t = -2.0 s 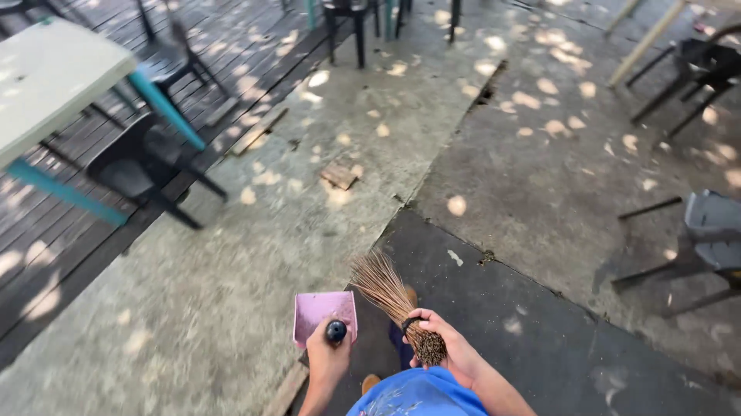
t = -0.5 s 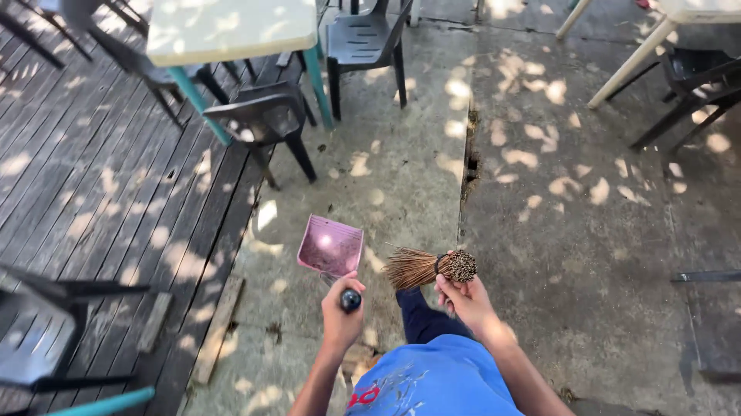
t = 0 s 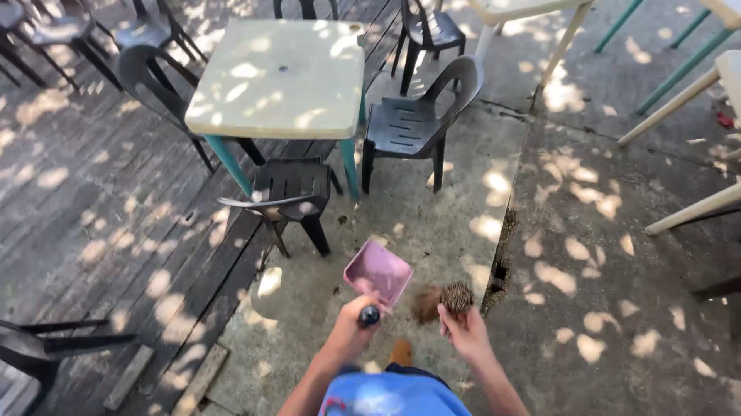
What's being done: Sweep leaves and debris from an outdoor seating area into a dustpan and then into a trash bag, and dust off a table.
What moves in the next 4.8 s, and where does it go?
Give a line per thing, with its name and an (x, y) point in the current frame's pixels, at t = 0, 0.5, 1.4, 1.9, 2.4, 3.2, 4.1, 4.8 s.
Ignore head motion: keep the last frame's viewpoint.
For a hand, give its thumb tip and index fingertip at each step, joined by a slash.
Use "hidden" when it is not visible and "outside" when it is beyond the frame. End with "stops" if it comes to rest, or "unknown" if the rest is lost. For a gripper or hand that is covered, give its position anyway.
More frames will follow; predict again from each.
pink dustpan with black handle: (377, 277) (372, 215) (383, 179) (378, 180) (380, 190) (380, 190) hidden hidden
brown stick hand broom: (442, 302) (419, 203) (407, 171) (410, 163) (409, 170) (409, 170) hidden hidden
left hand: (381, 320)/(383, 313) (378, 195)/(375, 191) (389, 160)/(387, 155) (387, 161)/(375, 158) (373, 174)/(361, 169) (445, 143)/(447, 144) (567, 79)/(558, 80) outside
right hand: (442, 310)/(448, 313) (411, 174)/(421, 179) (395, 141)/(407, 144) (409, 131)/(418, 136) (414, 146)/(427, 150) (484, 150)/(493, 157) (620, 97)/(627, 103) outside

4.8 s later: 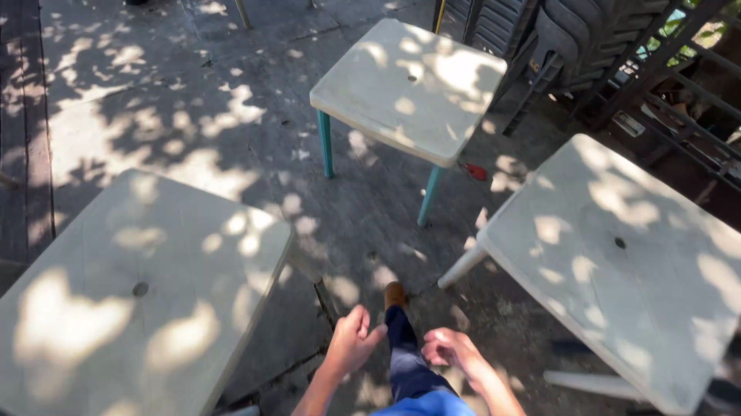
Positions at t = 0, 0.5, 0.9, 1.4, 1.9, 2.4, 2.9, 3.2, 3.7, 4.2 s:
left hand: (381, 330)/(363, 332) (358, 168)/(347, 172) (283, 153)/(275, 158) (274, 0)/(265, 3) outside outside outside outside outside outside
right hand: (441, 334)/(428, 341) (378, 121)/(368, 131) (309, 41)/(297, 68) (318, 2)/(312, 22) outside outside outside outside outside outside

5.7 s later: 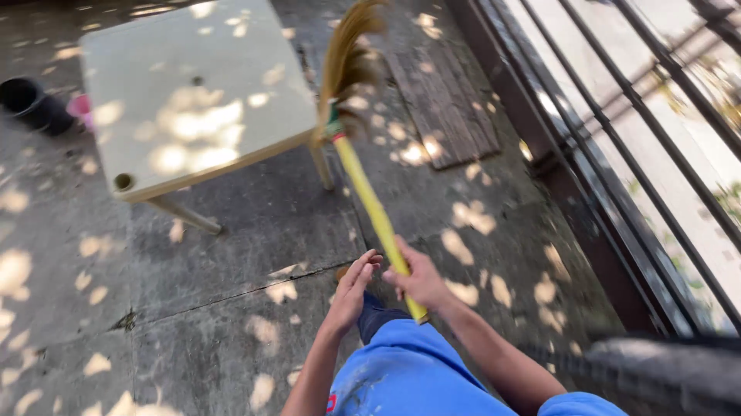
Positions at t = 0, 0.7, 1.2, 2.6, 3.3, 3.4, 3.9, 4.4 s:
grass broom with yellow handle: (350, 162) (100, 204) (333, 52) (164, 123) (244, 99) (279, 96) (202, 96) (173, 140)
left hand: (368, 267)/(375, 252) (237, 219)/(233, 212) (181, 145)/(187, 138) (194, 104)/(187, 111) (169, 101)/(184, 98) (158, 93)/(177, 89) (101, 143)/(111, 138) (117, 162)/(125, 157)
right hand: (386, 275)/(398, 236) (215, 185)/(189, 176) (271, 103)/(284, 82) (208, 103)/(190, 90) (195, 123)/(216, 107) (212, 119)/(239, 107) (139, 123)/(153, 97) (139, 157)/(150, 134)

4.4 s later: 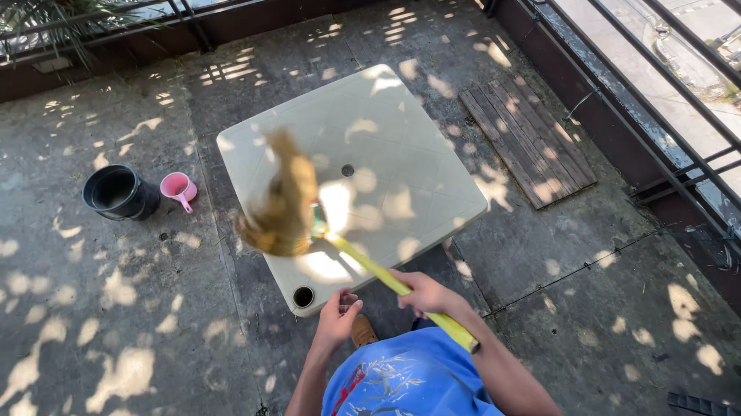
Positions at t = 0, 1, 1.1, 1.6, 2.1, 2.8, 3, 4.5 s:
grass broom with yellow handle: (336, 240) (390, 376) (363, 387) (432, 209) (350, 219) (447, 121) (428, 113) outside
left hand: (358, 304)/(352, 292) (428, 376)/(414, 359) (401, 395)/(387, 378) (376, 320)/(369, 306) (369, 292)/(365, 278) (383, 283)/(365, 275) (369, 314)/(349, 310) outside
right hand: (406, 306)/(389, 270) outside/(458, 388) outside/(438, 388) (478, 285)/(469, 249) (427, 289)/(408, 254) (470, 180)/(468, 161) (441, 176)/(446, 152) outside

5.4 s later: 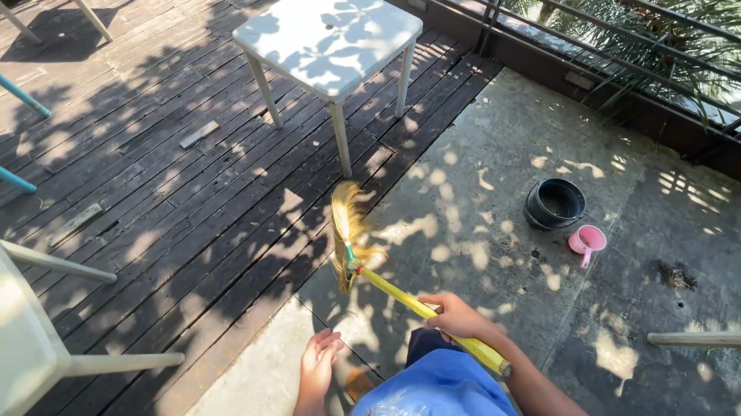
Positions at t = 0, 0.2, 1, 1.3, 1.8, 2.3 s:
grass broom with yellow handle: (370, 276) (354, 227) (371, 52) (328, 39) (360, 39) outside
left hand: (334, 344)/(330, 331) (309, 289)/(307, 281) (340, 139)/(342, 136) (330, 110)/(331, 109) (324, 75)/(324, 76) (384, 58)/(384, 60)
right hand: (428, 326)/(419, 299) (410, 288)/(406, 264) (402, 101)/(401, 89) (369, 76)/(365, 70) (391, 65)/(394, 65) (432, 32)/(436, 23)

